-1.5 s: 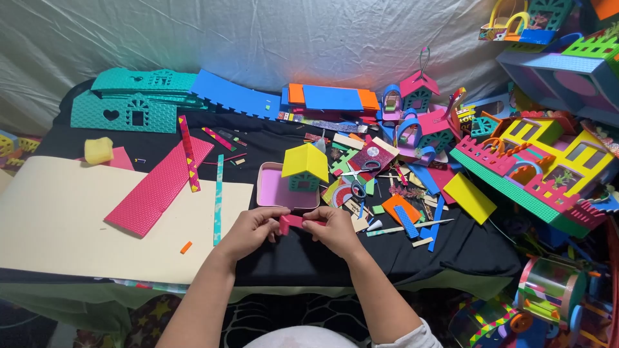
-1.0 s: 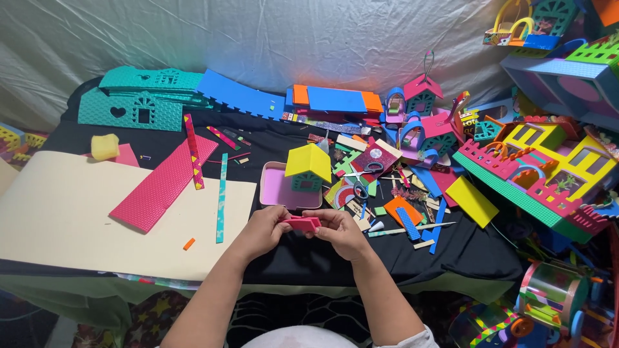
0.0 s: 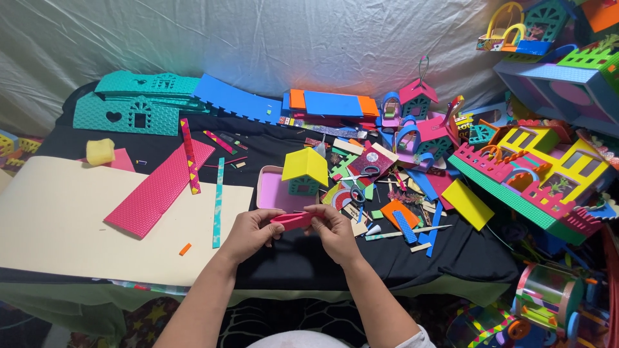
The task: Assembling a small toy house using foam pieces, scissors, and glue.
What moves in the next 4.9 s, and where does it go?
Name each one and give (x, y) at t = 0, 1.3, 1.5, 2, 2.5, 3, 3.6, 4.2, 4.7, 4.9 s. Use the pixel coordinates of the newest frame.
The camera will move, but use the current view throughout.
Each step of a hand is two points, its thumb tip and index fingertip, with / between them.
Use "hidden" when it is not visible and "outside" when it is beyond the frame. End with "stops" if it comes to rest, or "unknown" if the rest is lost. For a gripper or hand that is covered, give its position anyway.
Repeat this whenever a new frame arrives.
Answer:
narrow pink foam strip: (292, 220) (296, 222) (291, 219) (295, 219) (294, 221) (293, 224) (292, 226) (298, 234) (291, 237) (290, 237)
left hand: (286, 225)/(286, 213) (282, 220)/(280, 214) (280, 217)/(277, 212) (280, 221)/(282, 209) (275, 218)/(281, 216) (281, 225)/(284, 216) (280, 222)/(284, 219) (290, 236)/(290, 229) (290, 248)/(287, 230) (290, 247)/(286, 229)
right hand: (312, 218)/(304, 208) (314, 218)/(306, 217) (312, 216)/(304, 211) (312, 217)/(306, 210) (308, 219)/(302, 206) (306, 221)/(303, 216) (298, 231)/(296, 224) (337, 221)/(330, 218) (370, 234)/(369, 228) (373, 238)/(372, 233)

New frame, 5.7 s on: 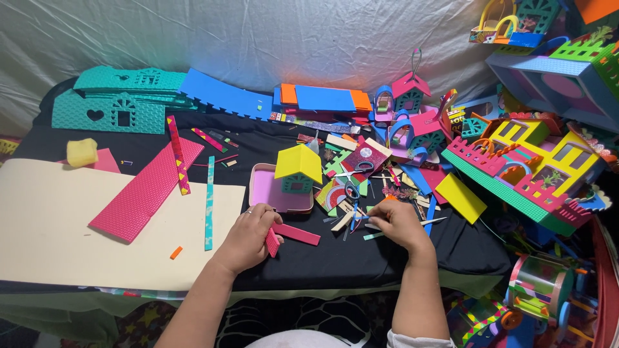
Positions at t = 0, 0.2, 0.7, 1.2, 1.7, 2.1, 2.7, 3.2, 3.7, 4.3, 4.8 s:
narrow pink foam strip: (277, 230) (275, 227) (276, 229) (276, 229) (276, 229) (276, 229) (276, 229) (280, 229) (293, 228) stops
yellow-roofed toy house on pink base: (286, 181) (286, 181) (286, 181) (283, 179) (266, 167) stops
thin blue foam strip: (355, 217) (370, 201) (366, 196) (354, 196) (358, 181) (388, 166) (341, 169) (341, 169) (341, 169) (354, 183) (337, 163)
rainbow patterned card: (331, 196) (331, 196) (331, 196) (331, 196) (331, 196) (331, 196) (331, 196) (331, 196) (331, 196) (350, 211) (330, 190)
left hand: (282, 237)/(279, 224) (280, 236)/(277, 220) (234, 194)/(240, 188) (250, 187)/(245, 190) (233, 172)/(231, 174) (269, 185)/(262, 178) (291, 215)/(287, 209) (275, 237)/(274, 229) (358, 265)/(348, 237) (354, 252)/(335, 242) (335, 221)/(322, 217)
right hand: (370, 221)/(368, 215) (379, 206)/(378, 200) (375, 199)/(372, 193) (360, 202)/(363, 204) (368, 198)/(370, 200) (400, 182)/(401, 185) (353, 196)/(357, 196) (350, 195)/(354, 197) (351, 193)/(355, 197) (372, 201)/(383, 203) (373, 198)/(369, 192)

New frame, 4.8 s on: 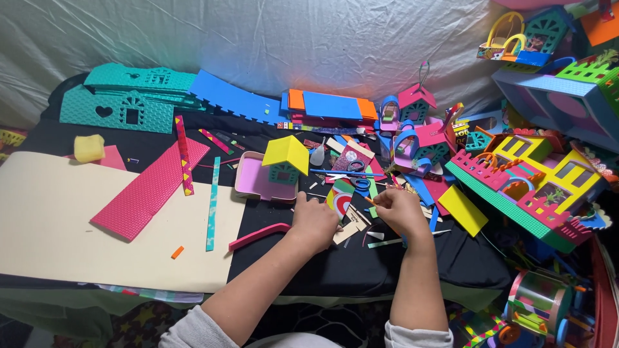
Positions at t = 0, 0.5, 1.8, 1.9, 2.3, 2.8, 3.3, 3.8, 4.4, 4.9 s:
scissors: (355, 177) (355, 177) (355, 177) (355, 177) (355, 177) (356, 176) (354, 175) (357, 189) (370, 185) (351, 202)
small orange foam piece: (370, 201) (326, 212) (308, 210) (309, 210) (315, 211) hidden hidden hidden hidden hidden
rainbow patterned card: (339, 198) (353, 198) stops
left hand: (340, 229)/(327, 224) (317, 212)/(321, 208) (300, 213)/(294, 217) (300, 213)/(293, 217) (310, 209)/(312, 206) (308, 196)/(310, 193) (306, 200)/(311, 199) (307, 197)/(310, 202) (305, 197)/(308, 200) (321, 203)/(325, 206)
right hand: (378, 207)/(374, 201) (333, 218)/(330, 205) (316, 209)/(316, 203) (316, 209)/(316, 204) (315, 212)/(309, 212) (370, 184)/(360, 183) (363, 186)/(358, 173) (360, 198)/(353, 184) (368, 196)/(362, 172) (339, 220)/(335, 170)

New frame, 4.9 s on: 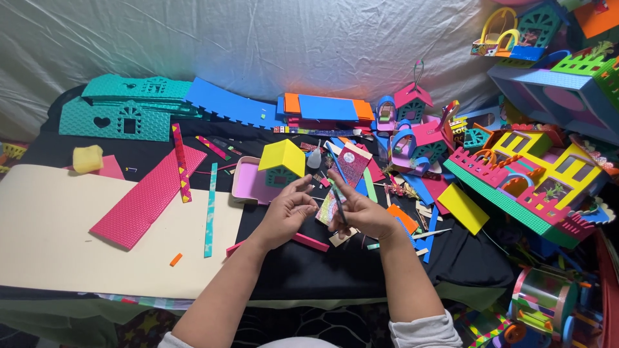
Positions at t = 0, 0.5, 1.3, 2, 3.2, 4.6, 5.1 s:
scissors: (339, 205) (323, 207) (323, 217) (325, 219) (332, 229) (338, 207) (328, 214)
left hand: (315, 206)/(319, 209) (319, 205)/(322, 205) (314, 207)/(314, 200) (314, 210)/(313, 201) (313, 219)/(302, 197) (312, 201)/(306, 187) (311, 206)/(313, 202)
right hand: (335, 223)/(330, 173) (323, 209)/(315, 185) (311, 235)/(315, 214) (310, 238)/(316, 220) (319, 243)/(322, 230) (317, 208)/(326, 195) (310, 217)/(315, 204)

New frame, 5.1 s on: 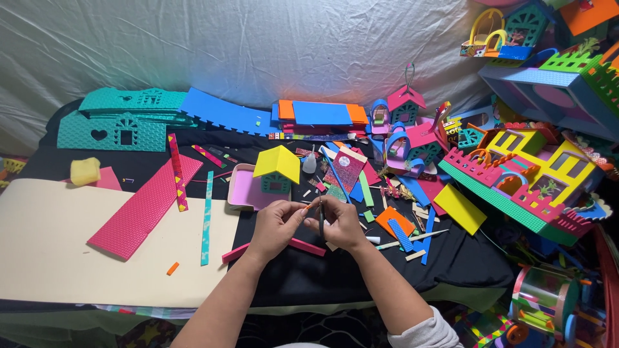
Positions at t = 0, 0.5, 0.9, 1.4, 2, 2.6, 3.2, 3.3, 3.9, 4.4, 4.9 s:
scissors: (321, 217) (317, 220) (317, 217) (315, 210) (316, 210) (349, 206) (348, 196) stops
small orange foam piece: (310, 206) (306, 206) (305, 205) (307, 196) (290, 206) (274, 215) (288, 223) (287, 222) (292, 225) (285, 206) (277, 205)
left hand: (305, 209)/(307, 205) (305, 207)/(307, 206) (306, 206)/(309, 206) (309, 199)/(311, 200) (308, 196)/(311, 197) (268, 219)/(273, 208) (285, 229)/(288, 224) (287, 227)/(290, 221) (263, 241)/(262, 232) (284, 208)/(286, 203) (274, 201)/(275, 200)
right hand: (304, 220)/(309, 207) (299, 235)/(306, 220) (300, 234)/(308, 222) (303, 224)/(311, 220) (304, 222)/(313, 217) (354, 218)/(362, 198) (287, 233)/(285, 219) (287, 226)/(287, 218) (295, 224)/(294, 217) (288, 209)/(288, 203) (303, 187)/(304, 181)

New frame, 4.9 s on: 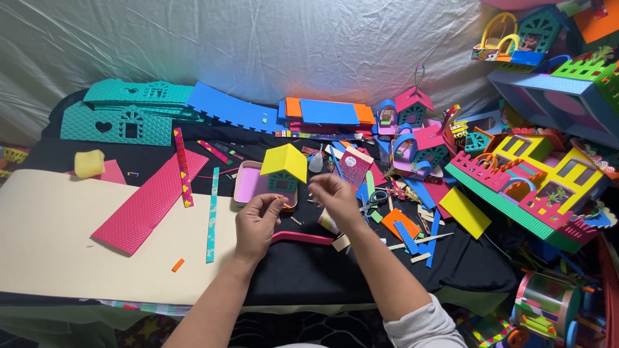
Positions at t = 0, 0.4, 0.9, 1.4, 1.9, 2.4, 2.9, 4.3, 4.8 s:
small glue bottle: (315, 162) (314, 161) (338, 167) (317, 186) (309, 189) stops
left hand: (281, 199)/(282, 199) (282, 202)/(282, 198) (285, 204)/(283, 199) (271, 199)/(269, 198) stops
right hand: (309, 186)/(311, 180) (311, 170)/(317, 158) (335, 176)/(339, 156) (322, 185)/(314, 176) (314, 193)/(306, 183) (314, 187)/(303, 184) (314, 187)/(303, 184) (310, 193)/(304, 183) (310, 194)/(303, 184)

